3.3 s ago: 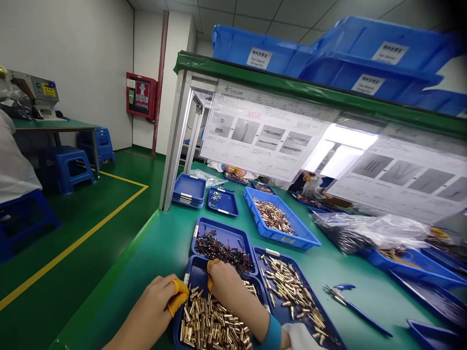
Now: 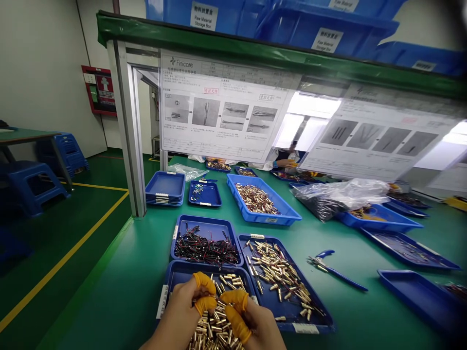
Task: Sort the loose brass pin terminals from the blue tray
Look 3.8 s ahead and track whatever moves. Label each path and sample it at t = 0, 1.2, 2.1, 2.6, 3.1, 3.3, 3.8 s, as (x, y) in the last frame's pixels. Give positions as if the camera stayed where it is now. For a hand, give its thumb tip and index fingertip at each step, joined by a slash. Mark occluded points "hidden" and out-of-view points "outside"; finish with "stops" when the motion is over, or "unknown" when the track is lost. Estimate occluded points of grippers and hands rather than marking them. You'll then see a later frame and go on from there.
brass pin terminal: (217, 300) (223, 311) (225, 311) hidden hidden hidden hidden
black and red wired insert: hidden hidden hidden hidden (218, 231) (226, 242) (225, 304)
left hand: (211, 301)/(215, 295) (210, 317)/(222, 318) (221, 327)/(225, 328) (205, 333)/(213, 322) (202, 315)/(211, 321) (214, 310)/(222, 311) (214, 303)/(221, 301)

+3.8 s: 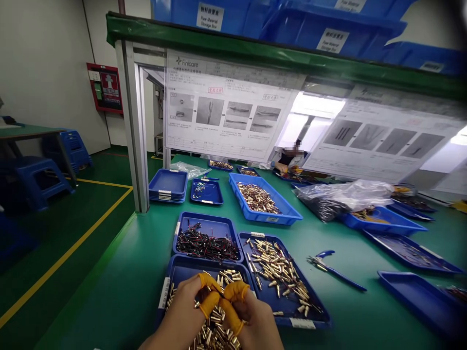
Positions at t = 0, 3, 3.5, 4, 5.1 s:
brass pin terminal: (217, 291) (216, 290) (219, 293) (224, 306) (272, 267)
left hand: (214, 296)/(220, 294) (218, 289)/(218, 288) (217, 291)/(219, 299) (216, 301)/(217, 322) (219, 308)/(221, 297)

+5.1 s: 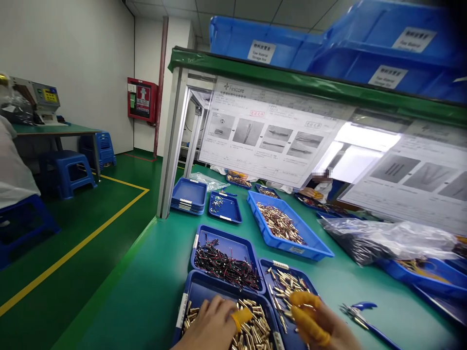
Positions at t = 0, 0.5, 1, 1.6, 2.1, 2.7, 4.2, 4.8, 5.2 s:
black and red wired insert: hidden hidden (228, 244) (236, 258) (252, 256) (246, 316) (243, 328) (249, 332) (248, 331)
brass pin terminal: hidden hidden hidden hidden hidden (242, 322) (234, 322) (235, 327) (233, 326)
right hand: (291, 300)/(291, 297) (210, 243)/(205, 238) (226, 248)/(223, 248) (250, 263)/(236, 257) (259, 251)/(254, 249) (245, 331)/(243, 330) (247, 337)/outside (245, 344)/(249, 348) (258, 342)/(256, 349)

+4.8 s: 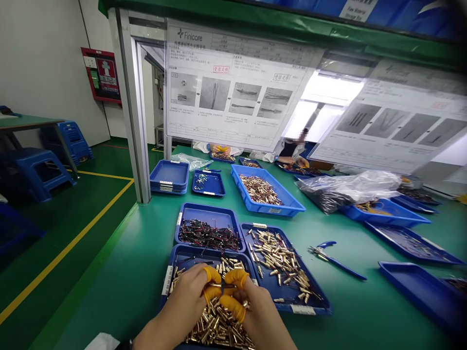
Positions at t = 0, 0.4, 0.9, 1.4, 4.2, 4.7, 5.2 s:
brass pin terminal: (216, 285) (215, 284) (218, 297) (226, 301) hidden hidden hidden
left hand: (212, 287)/(220, 287) (211, 286)/(217, 286) (200, 299)/(216, 306) (211, 294)/(222, 303) (221, 291)/(220, 274) (223, 297)/(221, 281) (231, 293)/(220, 275)
right hand: (224, 296)/(228, 298) (236, 291)/(234, 297) (214, 299)/(220, 300) (222, 315)/(222, 313) unknown

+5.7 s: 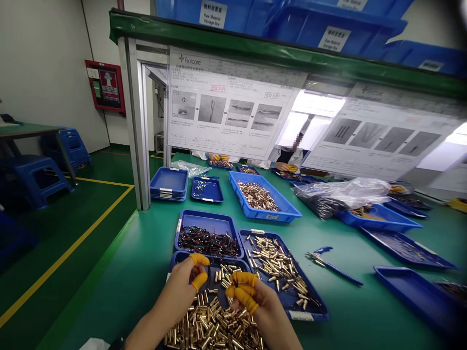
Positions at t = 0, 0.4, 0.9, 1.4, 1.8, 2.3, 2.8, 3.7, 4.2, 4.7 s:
brass pin terminal: hidden hidden hidden (216, 285) (219, 287) (221, 288) (227, 300) (222, 303) (252, 282) hidden
left hand: (202, 280)/(211, 272) (186, 303)/(205, 312) (193, 303)/(215, 308) (217, 282)/(219, 276) (217, 286)/(222, 281) (220, 284)/(220, 281) (222, 301)/(225, 304) (217, 301)/(220, 305) (211, 292)/(221, 282) (191, 294)/(208, 286)
right hand: (233, 286)/(229, 282) (234, 285)/(235, 291) (238, 285)/(232, 289) (223, 299)/(224, 307) (227, 298)/(224, 308) (228, 298)/(229, 313) (227, 292)/(228, 299) (218, 305)/(227, 306) (253, 274)/(254, 271) (237, 285)/(235, 285)

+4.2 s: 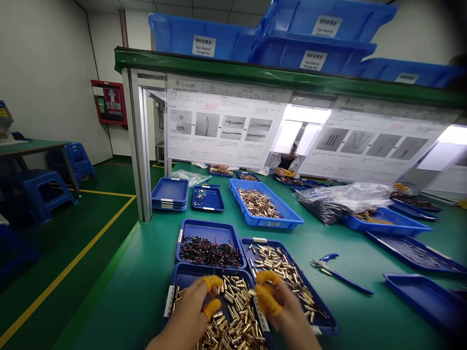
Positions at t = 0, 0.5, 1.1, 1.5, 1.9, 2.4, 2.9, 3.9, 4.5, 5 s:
brass pin terminal: hidden hidden hidden hidden hidden hidden (221, 298) (228, 316) (222, 308) (227, 329)
left hand: (213, 305)/(223, 294) (193, 307)/(210, 299) (207, 311)/(216, 304) (219, 305)/(222, 308) (208, 305)/(219, 300) (195, 319)/(217, 322) (222, 293)/(220, 293) (224, 317)/(230, 319) (216, 307)/(225, 311) (216, 327)/(225, 340)
right hand: (254, 285)/(255, 281) (239, 297)/(237, 297) (232, 314)/(223, 320) (232, 317)/(232, 323) (222, 320)/(230, 329) (232, 304)/(238, 320) (228, 311)/(229, 326) (232, 311)/(237, 322) (234, 311)/(235, 321) (219, 344)/(233, 326)

